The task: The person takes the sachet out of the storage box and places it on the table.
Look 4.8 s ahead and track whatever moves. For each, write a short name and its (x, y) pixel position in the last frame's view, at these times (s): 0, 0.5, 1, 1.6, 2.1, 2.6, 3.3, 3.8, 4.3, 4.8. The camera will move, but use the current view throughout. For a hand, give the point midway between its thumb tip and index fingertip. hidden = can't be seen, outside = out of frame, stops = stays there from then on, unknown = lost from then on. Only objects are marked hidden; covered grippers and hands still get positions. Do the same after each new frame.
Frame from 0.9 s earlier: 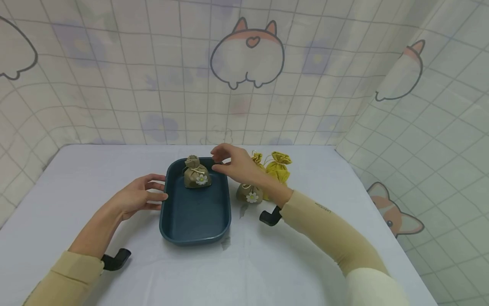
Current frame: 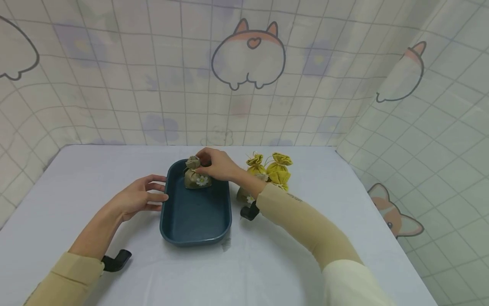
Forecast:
brown burlap sachet with white flower: (197, 175) (197, 176) (197, 175) (197, 175) (205, 179) (222, 181) (253, 192) (261, 199) (268, 206) (269, 207)
right hand: (197, 163) (194, 165) (195, 165) (196, 164) (205, 167) (225, 169) (258, 181) (267, 188) (271, 193) (271, 194)

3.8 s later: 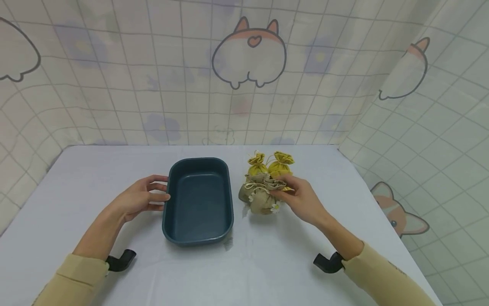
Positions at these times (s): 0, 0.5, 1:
brown burlap sachet with white flower: (263, 198) (270, 205) (270, 206)

